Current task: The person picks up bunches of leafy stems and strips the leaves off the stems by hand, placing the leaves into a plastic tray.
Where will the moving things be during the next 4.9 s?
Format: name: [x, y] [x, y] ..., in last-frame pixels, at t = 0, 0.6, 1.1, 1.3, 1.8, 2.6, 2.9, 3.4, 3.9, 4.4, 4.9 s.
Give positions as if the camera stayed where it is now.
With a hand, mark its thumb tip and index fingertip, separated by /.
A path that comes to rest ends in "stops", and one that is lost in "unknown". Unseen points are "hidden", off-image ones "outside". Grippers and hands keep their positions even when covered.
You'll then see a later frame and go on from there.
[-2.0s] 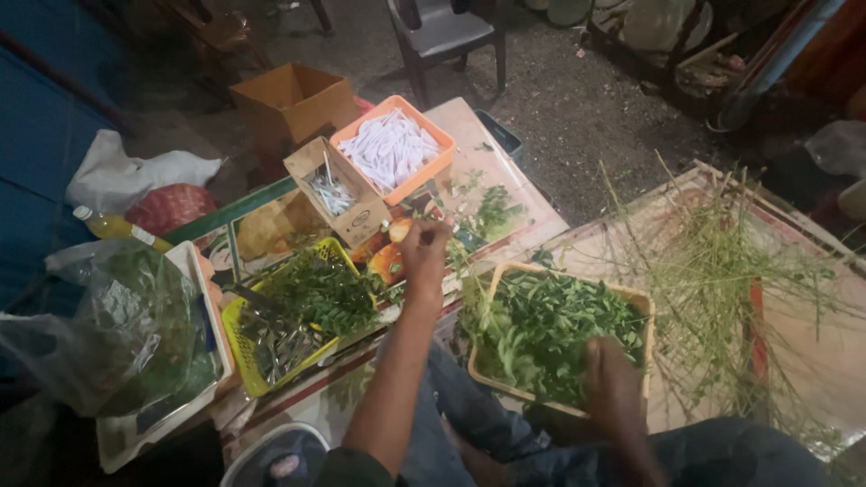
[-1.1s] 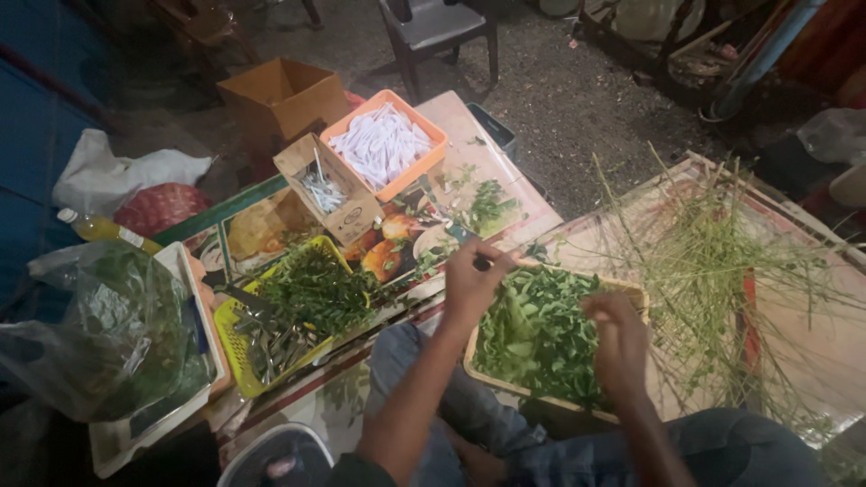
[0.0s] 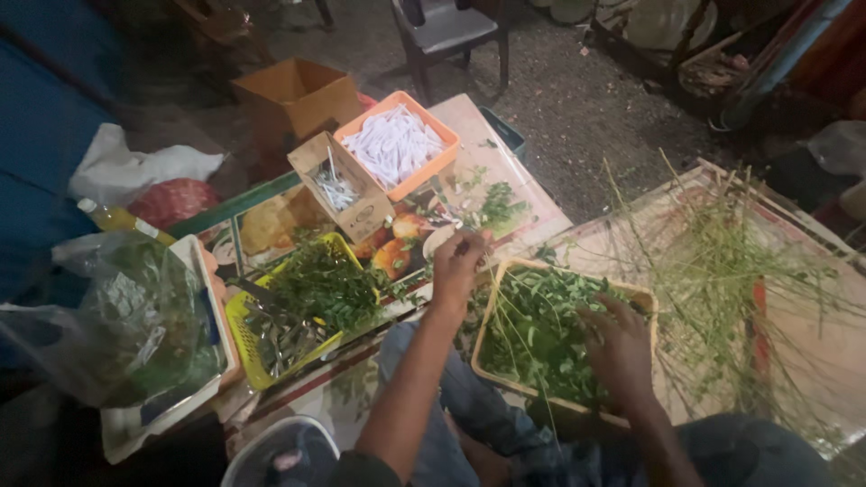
small sprig of leafy stems: [503, 314] [461, 286] [498, 310] [548, 332] hidden hidden hidden hidden hidden hidden hidden
large bunch of leafy stems: [329, 287] [329, 287] [329, 287] [329, 287] [329, 287] [344, 295] [327, 272] [405, 272] [510, 356] [482, 376] [493, 401]
left hand: [485, 238]/[485, 249] [419, 215]/[422, 230] [480, 251]/[480, 260] [556, 300]/[553, 297] [392, 291]/[394, 290] [291, 275]/[287, 277] [283, 237]/[280, 238] [401, 238]/[400, 227] [527, 319]/[522, 301] [487, 279]/[488, 274] [539, 336]/[541, 324]
right hand: [580, 325]/[581, 309] [575, 362]/[577, 359] [571, 332]/[579, 314] [547, 342]/[547, 337] [525, 317]/[516, 317] [417, 416]/[406, 399] [402, 397]/[392, 384] [513, 282]/[508, 272] [554, 308]/[556, 304] [545, 344]/[550, 334] [565, 345]/[569, 332]

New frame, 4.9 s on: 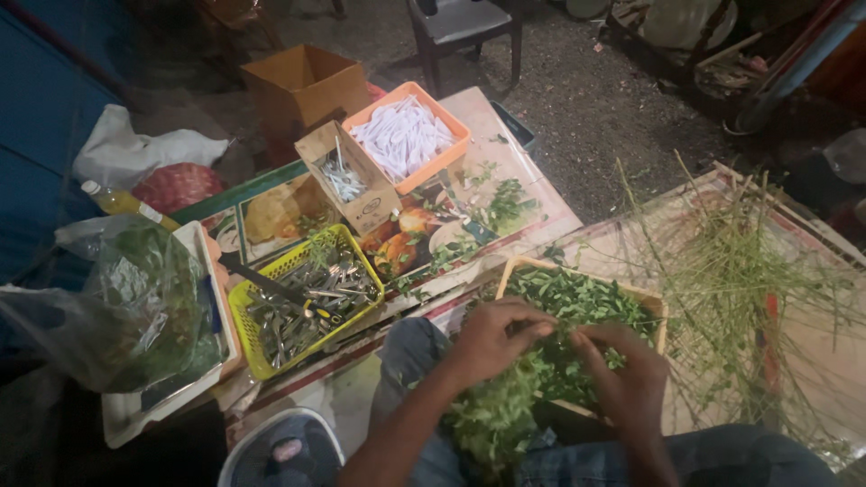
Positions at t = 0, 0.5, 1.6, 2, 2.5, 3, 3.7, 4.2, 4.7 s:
large bunch of leafy stems: [503, 395] [510, 399] [507, 394] [513, 400] [524, 385] [521, 377] [517, 382] [522, 385] [508, 389]
left hand: [551, 332]/[553, 320] [548, 333]/[548, 329] [544, 329]/[546, 322] [558, 339]/[559, 316] [543, 314]/[534, 308] [513, 287]/[503, 288] [517, 304]/[512, 296] [511, 305]/[517, 293] [475, 275]/[481, 266]
right hand: [577, 341]/[581, 329] [558, 346]/[566, 339] [601, 328]/[597, 323] [562, 357]/[564, 342] [577, 356]/[586, 336] [574, 378]/[578, 368] [530, 350]/[535, 341] [555, 339]/[551, 323] [595, 354]/[596, 346]

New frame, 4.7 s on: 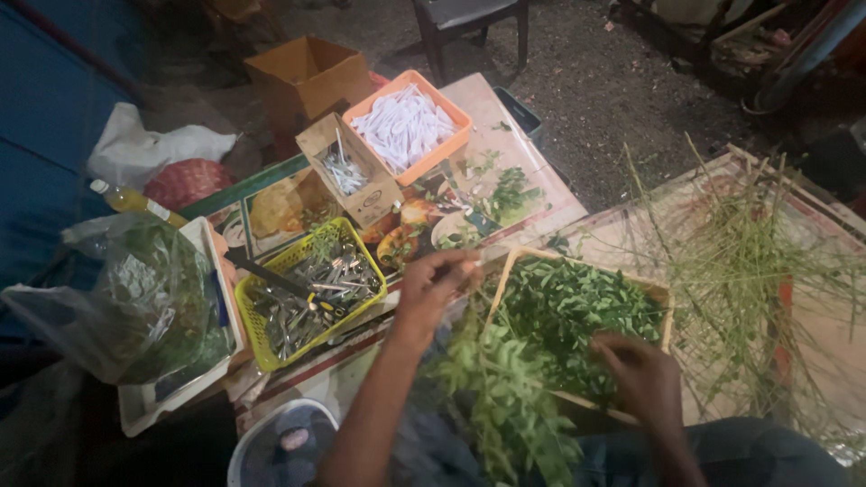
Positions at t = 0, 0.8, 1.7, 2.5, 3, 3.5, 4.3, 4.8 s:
large bunch of leafy stems: [501, 386] [485, 374] [506, 377] [521, 367] [463, 354] [506, 365] [519, 366] [513, 335]
left hand: [470, 269]/[476, 260] [481, 272]/[489, 265] [531, 272]/[528, 267] [529, 282]/[534, 283] [470, 253]/[478, 257] [543, 290]/[541, 281] [522, 280]/[515, 278] [478, 255]/[468, 258]
right hand: [594, 349]/[596, 341] [578, 346]/[579, 332] [527, 340]/[530, 323] [537, 333]/[541, 316] [590, 349]/[593, 343] [527, 330]/[530, 321] [537, 344]/[544, 324] [548, 386]/[555, 374]

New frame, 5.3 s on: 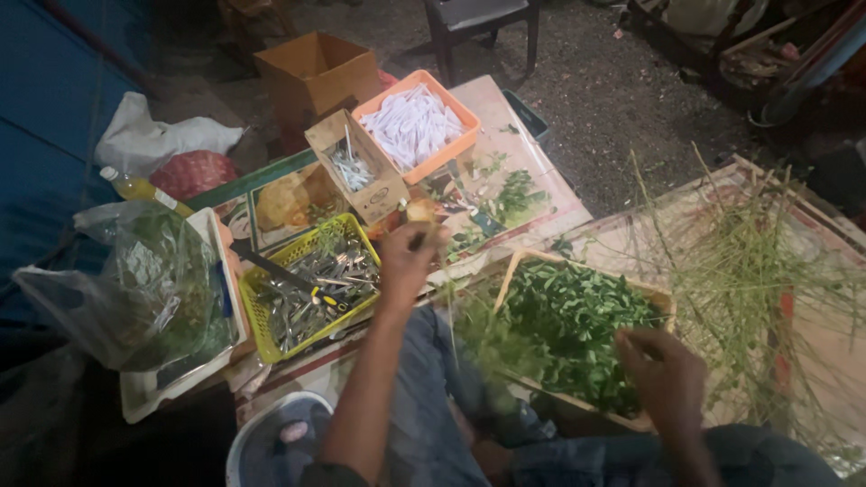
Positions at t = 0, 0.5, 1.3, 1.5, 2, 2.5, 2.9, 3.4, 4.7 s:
large bunch of leafy stems: [484, 335] [520, 360] [515, 366] [493, 365] [515, 365] [502, 353] [511, 341] [500, 348] [521, 334]
left hand: [445, 235]/[442, 235] [509, 267]/[506, 264] [514, 279]/[520, 275] [445, 237]/[450, 234] [494, 260]/[508, 258] [456, 239]/[464, 239] [441, 233]/[446, 231] [461, 239]/[479, 235] [526, 266]/[528, 265]
right hand: [617, 345]/[624, 335] [525, 350]/[527, 336] [524, 330]/[527, 333] [559, 368]/[562, 367] [540, 323]/[527, 338] [538, 398]/[531, 377] [568, 422]/[566, 409] [562, 353]/[555, 353] [516, 366]/[517, 357]

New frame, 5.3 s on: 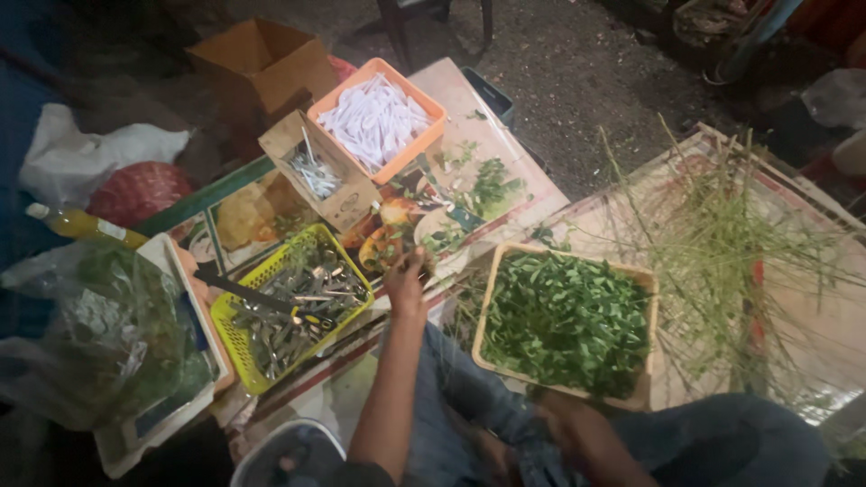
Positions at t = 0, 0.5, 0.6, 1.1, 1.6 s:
large bunch of leafy stems: [447, 281] [399, 264] [393, 265] [397, 267] hidden
left hand: [418, 251]/[417, 251] [375, 262]/[379, 257] [374, 263]/[377, 257] [379, 266]/[380, 262] [378, 262]/[376, 255]
right hand: [551, 402]/[546, 421] [562, 304]/[563, 291] [544, 306]/[545, 295] [534, 312]/[536, 301] [540, 309]/[543, 285]

